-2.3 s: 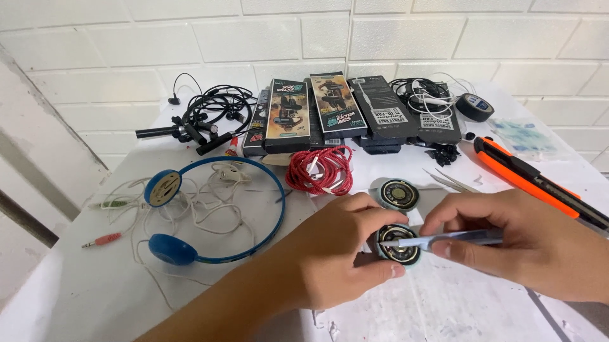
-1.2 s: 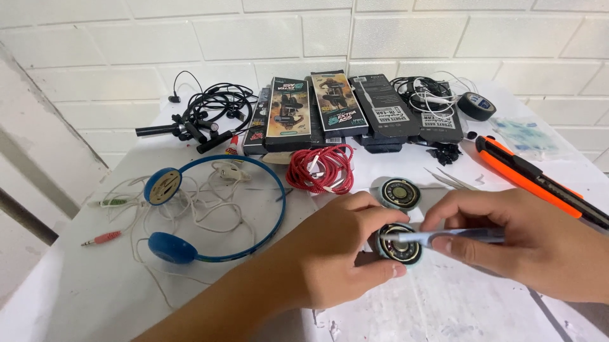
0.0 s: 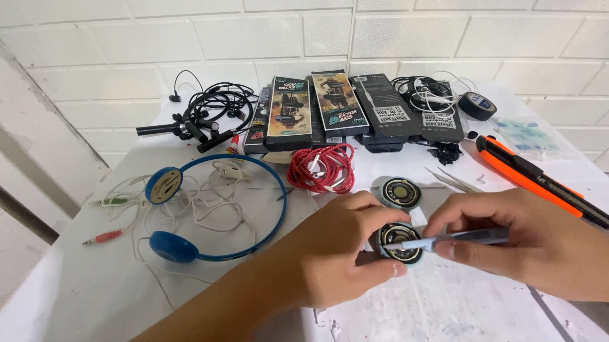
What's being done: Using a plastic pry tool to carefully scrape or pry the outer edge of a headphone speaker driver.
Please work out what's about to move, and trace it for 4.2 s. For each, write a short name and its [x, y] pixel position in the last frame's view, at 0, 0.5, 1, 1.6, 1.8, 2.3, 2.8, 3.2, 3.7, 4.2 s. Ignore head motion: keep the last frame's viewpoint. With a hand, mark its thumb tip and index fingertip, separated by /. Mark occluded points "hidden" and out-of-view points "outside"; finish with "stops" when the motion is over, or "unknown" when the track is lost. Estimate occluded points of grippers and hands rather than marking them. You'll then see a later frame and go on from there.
light blue pry tool: [449, 240] [449, 241] [449, 241] [446, 236] [446, 235] [446, 232] [446, 233] [449, 234] [446, 234] [445, 228]
left hand: [401, 273]/[406, 219] [401, 272]/[406, 219] [401, 273]/[407, 219] [402, 273]/[407, 219] [401, 273]/[407, 219] [402, 272]/[407, 220] [401, 273]/[407, 220] [400, 273]/[407, 221] [401, 272]/[407, 219] [393, 252]/[405, 200]
right hand: [438, 250]/[428, 251] [439, 251]/[428, 251] [438, 248]/[427, 248] [438, 246]/[425, 244] [436, 244]/[425, 243] [436, 241]/[424, 241] [436, 242]/[424, 242] [438, 244]/[424, 241] [437, 243]/[423, 241] [433, 236]/[422, 235]

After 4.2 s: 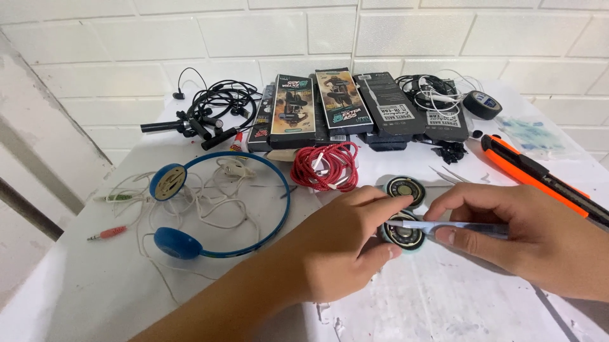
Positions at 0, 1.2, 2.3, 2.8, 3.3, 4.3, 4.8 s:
round headphone speaker driver: [403, 231] [402, 240] [399, 241] stops
left hand: [397, 250]/[409, 198] [403, 270]/[407, 223] [406, 276]/[409, 224] [407, 273]/[409, 222] [405, 271]/[403, 213] stops
right hand: [437, 234]/[426, 234] [439, 241]/[425, 239] [442, 245]/[425, 245] [440, 247]/[424, 247] [439, 242]/[422, 243] [436, 248]/[420, 245] [436, 246]/[417, 242]

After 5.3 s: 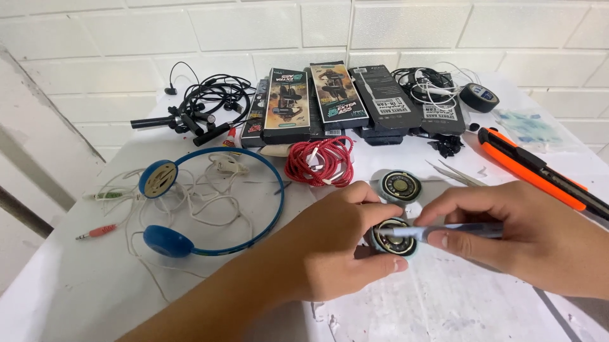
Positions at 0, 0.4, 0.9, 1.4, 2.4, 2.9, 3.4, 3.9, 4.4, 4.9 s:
right hand: [432, 239]/[413, 236] [434, 244]/[420, 244] [433, 243]/[418, 243] [429, 237]/[413, 235] [435, 246]/[424, 244] [432, 239]/[421, 236] [430, 239]/[417, 236] stops

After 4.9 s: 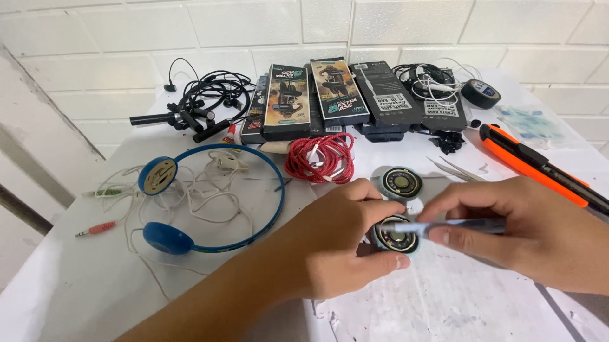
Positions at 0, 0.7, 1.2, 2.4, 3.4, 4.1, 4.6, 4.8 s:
light blue pry tool: [444, 225] [445, 229] [445, 231] [445, 229] [445, 231] [443, 224] [444, 227] [458, 200]
left hand: [404, 266]/[404, 211] [405, 266]/[406, 201] [403, 267]/[406, 210] [405, 266]/[407, 212] [405, 268]/[408, 210] [407, 263]/[404, 205] [405, 265]/[405, 192] [391, 252]/[404, 189]
right hand: [434, 235]/[415, 231] [434, 238]/[417, 235] [435, 241]/[420, 240] [434, 240]/[420, 238] [435, 240]/[422, 239] [432, 233]/[418, 233] [434, 236]/[417, 233] [444, 237]/[430, 228]

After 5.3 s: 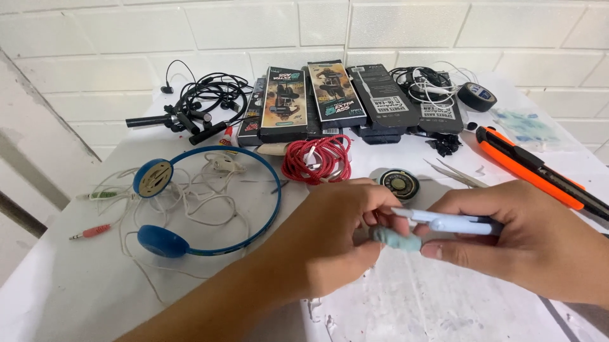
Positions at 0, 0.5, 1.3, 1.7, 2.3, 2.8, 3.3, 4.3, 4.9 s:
light blue pry tool: [448, 221] [454, 240] [442, 236] [444, 235] [443, 238] stops
round headphone speaker driver: [396, 238] [395, 258] [386, 242] [391, 245] [398, 247] [393, 249] [393, 250] stops
left hand: [371, 244]/[403, 234] [395, 285]/[402, 254] [401, 275]/[400, 215] [389, 274]/[410, 198] [409, 280]/[417, 169] [412, 285]/[412, 245] [411, 288]/[413, 238] [392, 283]/[412, 247] [400, 286]/[413, 242]
right hand: [426, 252]/[424, 252] [447, 250]/[439, 268] [436, 250]/[410, 235] [441, 248]/[415, 237] [433, 249]/[417, 246] [438, 255]/[411, 247] stops

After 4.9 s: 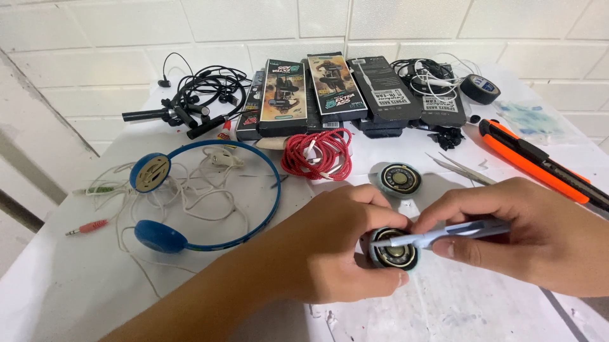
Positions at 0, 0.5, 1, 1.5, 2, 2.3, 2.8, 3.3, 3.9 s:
round headphone speaker driver: [393, 249] [394, 249] [392, 241] [386, 243] [390, 244] [388, 237] [384, 233] stops
left hand: [401, 282]/[413, 237] [404, 282]/[409, 239] [409, 281]/[412, 214] [418, 287]/[386, 227] [406, 282]/[409, 237] [407, 276]/[401, 218] [400, 271]/[397, 211] [390, 265]/[392, 213] [394, 268]/[395, 214]
right hand: [438, 249]/[412, 242] [435, 249]/[407, 242] [440, 247]/[413, 239] [441, 244]/[420, 240] [444, 241]/[418, 234] [437, 246]/[413, 236] [425, 245]/[405, 237] [430, 240]/[411, 233] [430, 238]/[407, 228]

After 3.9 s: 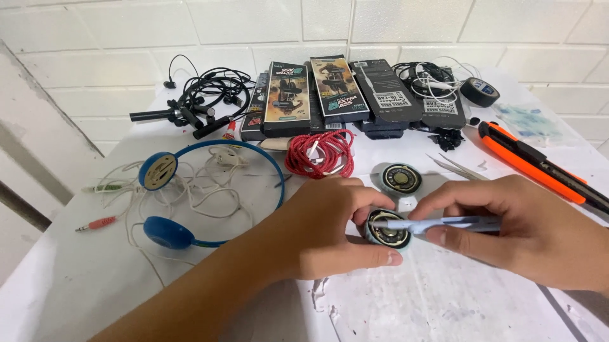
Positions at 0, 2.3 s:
round headphone speaker driver: [388, 229] [406, 238]
left hand: [396, 263]/[396, 212] [407, 235]/[426, 213]
right hand: [430, 236]/[408, 227] [463, 247]/[449, 203]

